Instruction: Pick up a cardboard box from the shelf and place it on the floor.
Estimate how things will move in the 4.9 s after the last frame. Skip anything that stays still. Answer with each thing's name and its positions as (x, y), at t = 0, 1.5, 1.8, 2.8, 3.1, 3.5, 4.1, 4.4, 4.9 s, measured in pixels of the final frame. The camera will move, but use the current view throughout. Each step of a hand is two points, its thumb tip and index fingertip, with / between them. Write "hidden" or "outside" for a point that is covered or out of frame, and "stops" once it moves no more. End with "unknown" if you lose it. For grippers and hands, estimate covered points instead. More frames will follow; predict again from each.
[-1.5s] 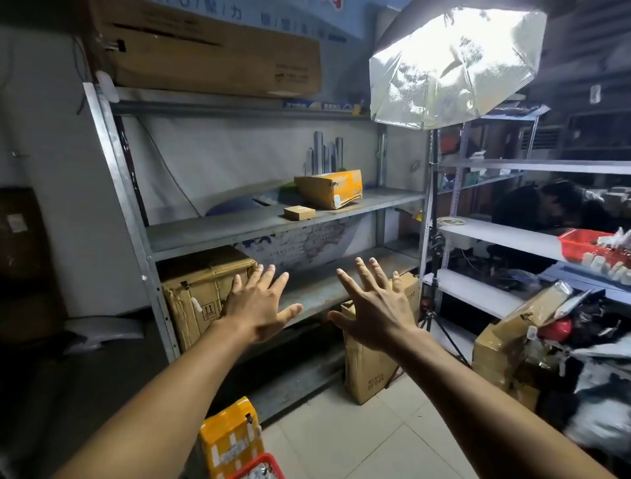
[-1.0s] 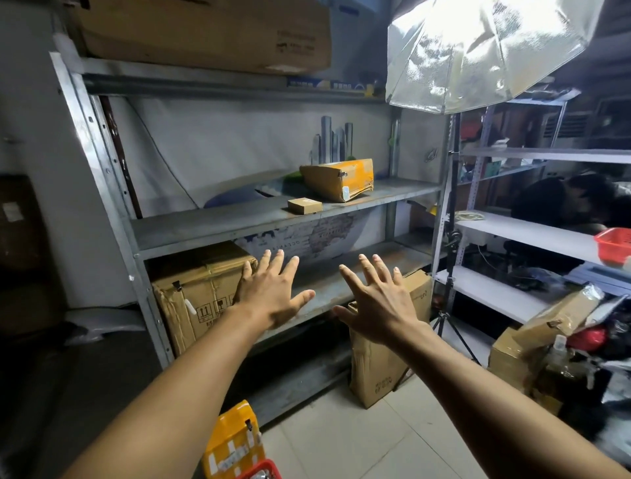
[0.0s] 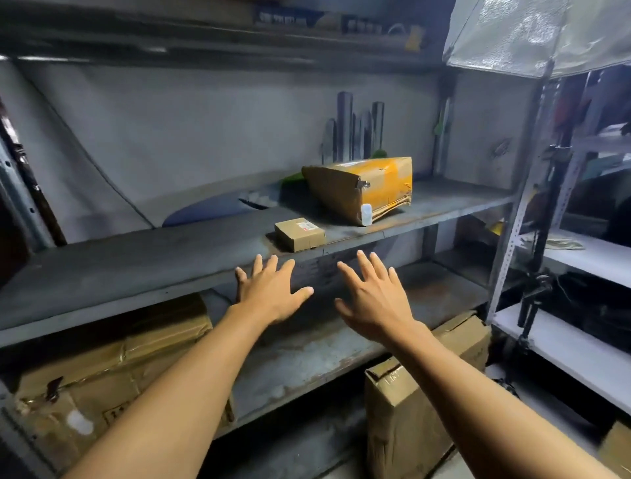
small brown cardboard box with label: (300, 233) (318, 221) (329, 245) outside outside hidden hidden hidden hidden
left hand: (312, 283)/(291, 255) (318, 239)/(303, 218) (331, 267)/(310, 240) outside outside unknown
right hand: (333, 296)/(339, 256) (328, 238)/(335, 220) (340, 271)/(350, 244) outside outside unknown

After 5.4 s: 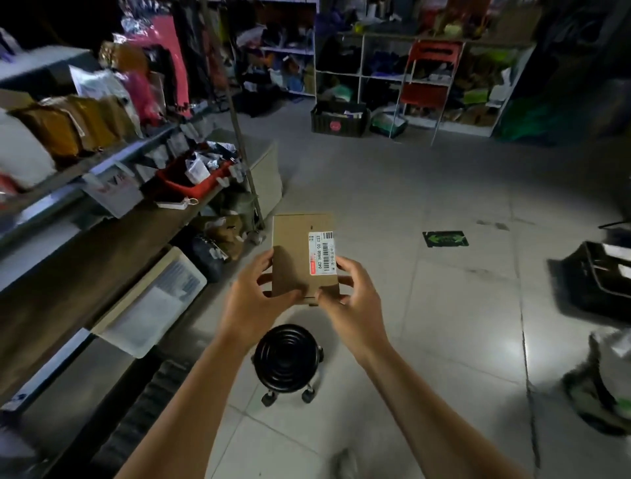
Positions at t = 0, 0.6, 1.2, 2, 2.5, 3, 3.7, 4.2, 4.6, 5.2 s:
small brown cardboard box with label: (305, 258) (243, 201) (217, 169) (238, 196) (219, 260) (198, 296) (148, 344) (100, 374) (83, 386) (93, 389)
left hand: (305, 292)/(279, 247) (241, 220)/(221, 193) (212, 169)/(203, 161) (240, 197)/(230, 189) (216, 264)/(208, 260) (199, 301)/(190, 298) (167, 346)/(143, 347) (118, 377)/(100, 377) (100, 389)/(86, 390) (98, 399)/(91, 398)
right hand: (318, 287)/(334, 254) (253, 219)/(264, 195) (221, 181)/(233, 165) (246, 203)/(248, 190) (227, 262)/(226, 253) (209, 299)/(204, 288) (166, 347)/(152, 334) (120, 375)/(107, 371) (100, 387)/(89, 384) (104, 389)/(101, 388)

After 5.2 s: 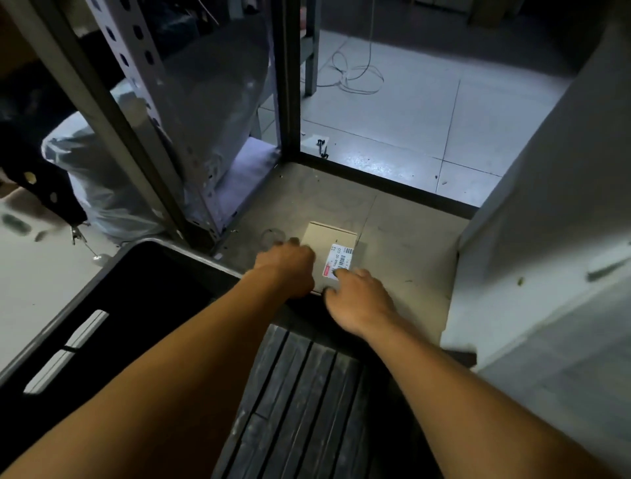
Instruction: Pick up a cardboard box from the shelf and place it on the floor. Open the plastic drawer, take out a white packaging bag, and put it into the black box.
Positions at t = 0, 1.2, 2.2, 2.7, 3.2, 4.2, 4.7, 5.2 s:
small brown cardboard box with label: (328, 255) (340, 280) stops
translucent plastic drawer door: (577, 385) (577, 385) outside hidden hidden hidden hidden hidden
white flat mailer with handwriting: hidden hidden hidden outside outside (611, 368) (618, 417) outside
left hand: (307, 277)/(309, 260) outside outside unknown
right hand: (328, 286)/(332, 272) outside outside unknown

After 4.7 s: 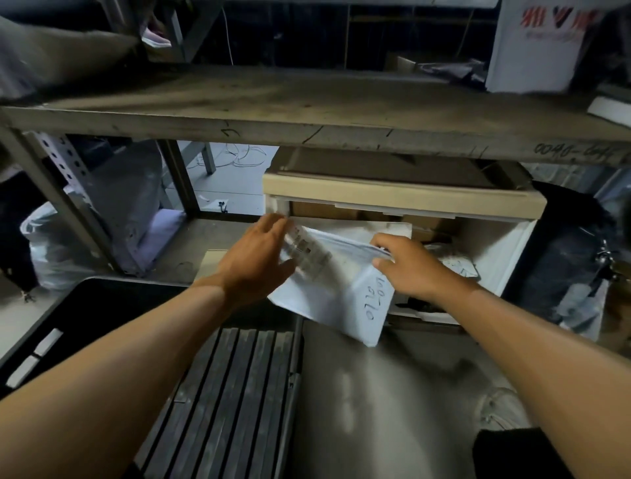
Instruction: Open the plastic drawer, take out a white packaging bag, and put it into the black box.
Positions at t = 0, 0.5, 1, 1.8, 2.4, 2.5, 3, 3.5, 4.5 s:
white flat mailer with handwriting: (333, 281) (316, 224) (320, 243) (304, 236) (313, 245) (322, 244) (304, 248) (278, 294) (213, 428)
left hand: (295, 260)/(296, 222) (275, 240)/(261, 236) (282, 245)/(289, 240) (294, 225)/(302, 227) (287, 230)/(292, 236) (283, 239)/(274, 231) (290, 244)/(303, 233) (232, 264)/(227, 251) (160, 431)/(170, 415)
right hand: (377, 258)/(373, 262) (373, 250)/(370, 243) (349, 273)/(344, 264) (310, 276)/(328, 224) (342, 258)/(346, 248) (349, 255)/(353, 245) (313, 270)/(318, 251) (331, 290)/(324, 282) (245, 389)/(233, 393)

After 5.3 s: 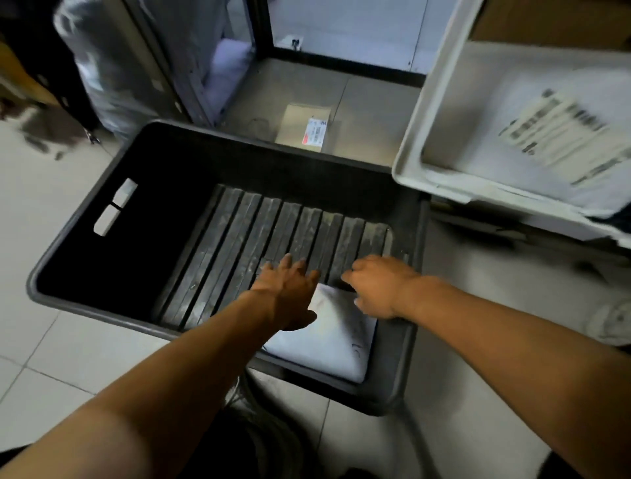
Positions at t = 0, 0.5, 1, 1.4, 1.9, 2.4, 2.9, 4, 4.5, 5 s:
white bubble mailer with label: (537, 128) (537, 128) (537, 128) (513, 142) (483, 183) (464, 204) (497, 197) (478, 184) (453, 181) (393, 213)
left hand: (314, 312)/(314, 266) (545, 246)/(551, 158) (583, 180)/(591, 102) (557, 159)/(578, 75) (511, 222)/(499, 229) (483, 207)/(499, 202) (604, 241)/(545, 181) (501, 198)/(448, 154) (522, 183)/(543, 177) (372, 173)/(344, 150)
right hand: (359, 298)/(351, 284) (568, 264)/(578, 193) outside outside outside (572, 278)/(567, 247) (598, 224)/(593, 202) (600, 226)/(598, 200) (568, 237)/(620, 174) (486, 251)/(506, 200)

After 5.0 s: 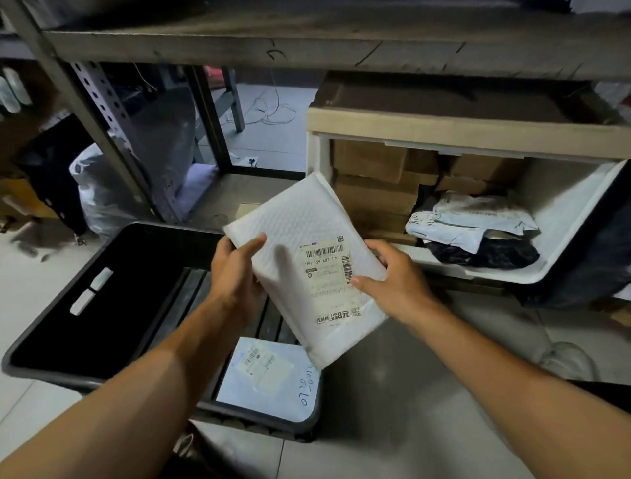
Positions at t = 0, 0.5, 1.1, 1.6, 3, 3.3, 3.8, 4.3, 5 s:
white bubble mailer with label: (308, 269) (240, 317) (261, 368) (282, 375) stops
small crumpled white packaging bag: (482, 212) (482, 212) (482, 212) (482, 212) (491, 204) (502, 215) (495, 199) (450, 169) (454, 148)
left hand: (265, 238)/(252, 227) (183, 314)/(176, 316) (206, 381)/(204, 379) (256, 353)/(251, 325) (446, 235)/(429, 214) (431, 206)/(424, 232) (433, 183)/(443, 200) (403, 163)/(407, 132) (431, 155)/(414, 160)
right hand: (349, 281)/(354, 247) (278, 298)/(268, 274) (290, 353)/(292, 337) (298, 359)/(299, 350) (520, 206)/(502, 190) (543, 192)/(511, 191) (486, 181)/(489, 169) (460, 144)/(427, 159) (432, 148)/(419, 151)

